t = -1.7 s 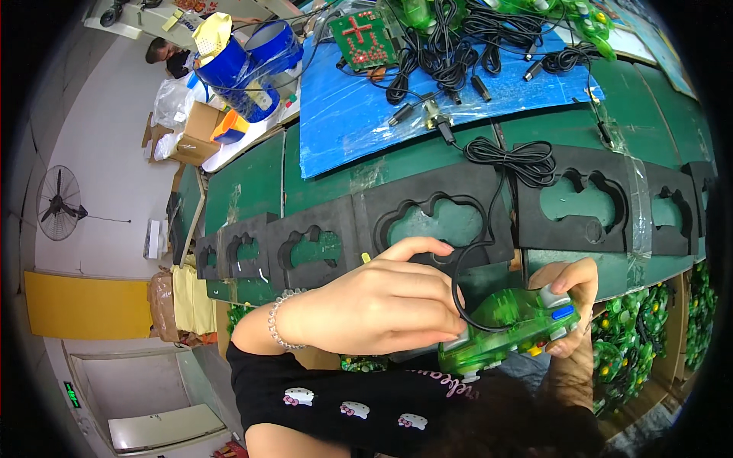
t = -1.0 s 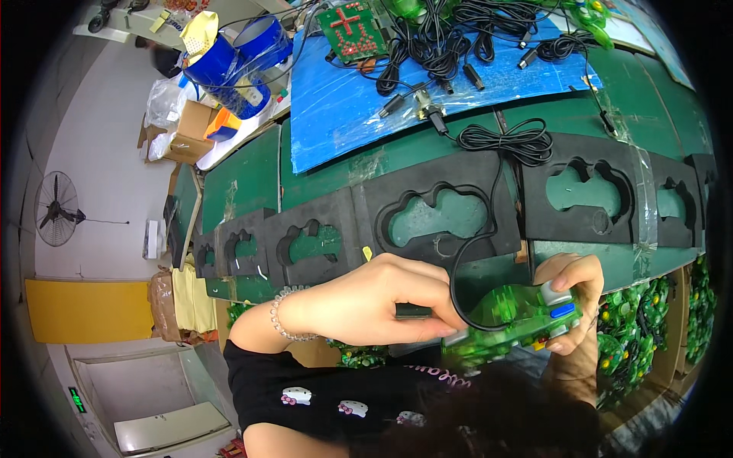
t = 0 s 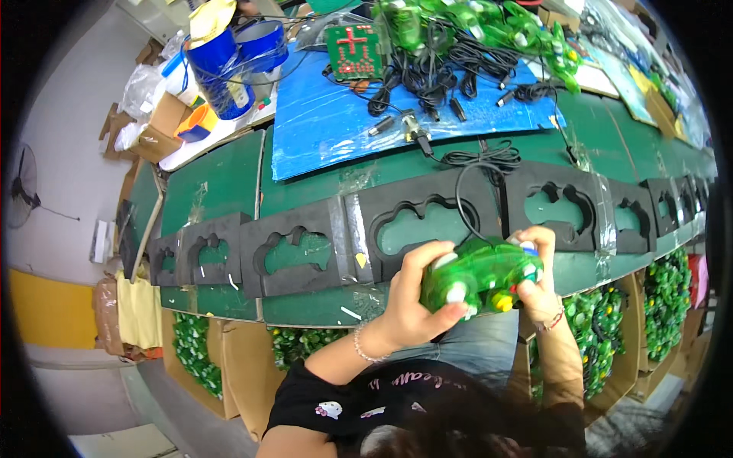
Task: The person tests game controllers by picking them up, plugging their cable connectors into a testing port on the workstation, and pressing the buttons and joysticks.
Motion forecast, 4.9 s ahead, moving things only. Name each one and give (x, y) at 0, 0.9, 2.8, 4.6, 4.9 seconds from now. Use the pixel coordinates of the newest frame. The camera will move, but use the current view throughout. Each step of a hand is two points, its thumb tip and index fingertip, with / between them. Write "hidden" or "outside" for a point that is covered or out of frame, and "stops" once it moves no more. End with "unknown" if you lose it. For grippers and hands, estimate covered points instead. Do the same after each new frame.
translucent green game controller: (482, 275) (444, 295) hidden hidden hidden
bundled black controller cable: hidden hidden hidden (501, 130) (428, 143)
left hand: (470, 312)/(442, 245) (439, 320)/(420, 261) (358, 257)/(363, 241) (373, 255)/(373, 245) (377, 257)/(377, 246)
right hand: (516, 290)/(522, 234) (435, 154)/(459, 160) (487, 373)/(494, 372) (504, 93)/(508, 87) (473, 192)/(460, 132)

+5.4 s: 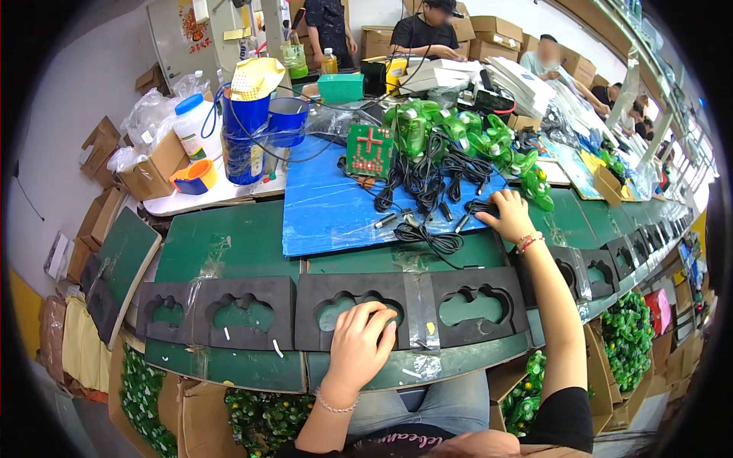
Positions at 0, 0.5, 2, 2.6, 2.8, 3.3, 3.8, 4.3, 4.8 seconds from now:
translucent green game controller: (521, 164) (528, 176) (513, 255) (461, 404) (435, 430) (389, 439) (394, 440) (416, 378) hidden
left hand: (393, 325)/(392, 316) (399, 327)/(399, 318) (418, 328)/(412, 308) (425, 413)/(404, 355) (389, 442)/(386, 378) (331, 449)/(361, 399) (353, 446)/(367, 395) (387, 382)/(374, 337) unknown
right hand: (480, 218)/(492, 204) (522, 207)/(531, 205) (496, 220)/(518, 237) (491, 341)/(455, 290) (479, 322)/(433, 298) (519, 291)/(461, 276) (523, 273)/(516, 244) (446, 273)/(462, 234) (418, 250)/(425, 249)

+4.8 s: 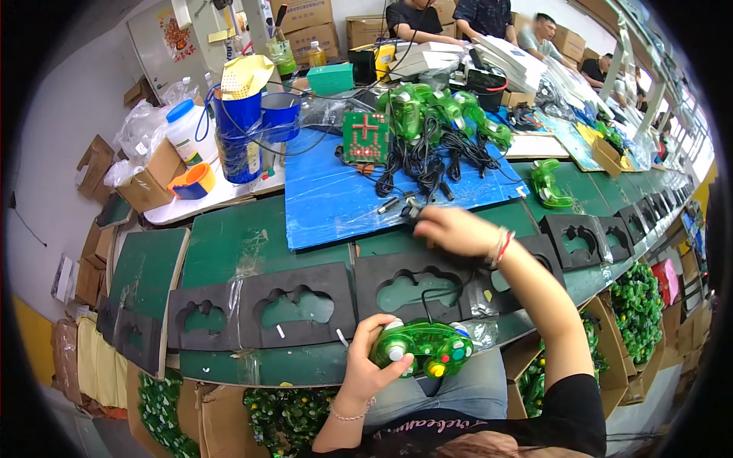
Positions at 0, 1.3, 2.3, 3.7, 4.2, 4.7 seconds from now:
translucent green game controller: hidden (413, 348) (419, 329) (444, 321) (437, 324) (432, 331)
right hand: (422, 230)/(428, 229) (423, 231)/(442, 237) (465, 343)/(453, 291) (467, 328)/(469, 294) (456, 340)/(471, 292) (469, 328)/(467, 301)

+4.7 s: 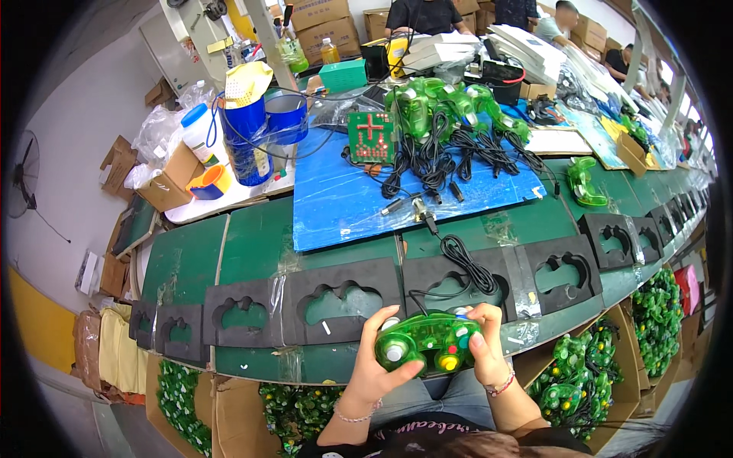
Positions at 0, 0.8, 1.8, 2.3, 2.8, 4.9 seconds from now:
translucent green game controller: (428, 340) (441, 338) (445, 347) (439, 356) (445, 359) (431, 350)
left hand: (423, 358)/(393, 308) (440, 368)/(407, 318) (444, 379)/(415, 331) (421, 386)/(400, 330) (446, 403)/(409, 349) (408, 367)/(389, 322)
right hand: (468, 340)/(469, 310) (472, 331)/(463, 307) (505, 328)/(464, 307) (485, 348)/(462, 315) (479, 357)/(460, 307) (451, 382)/(469, 318)

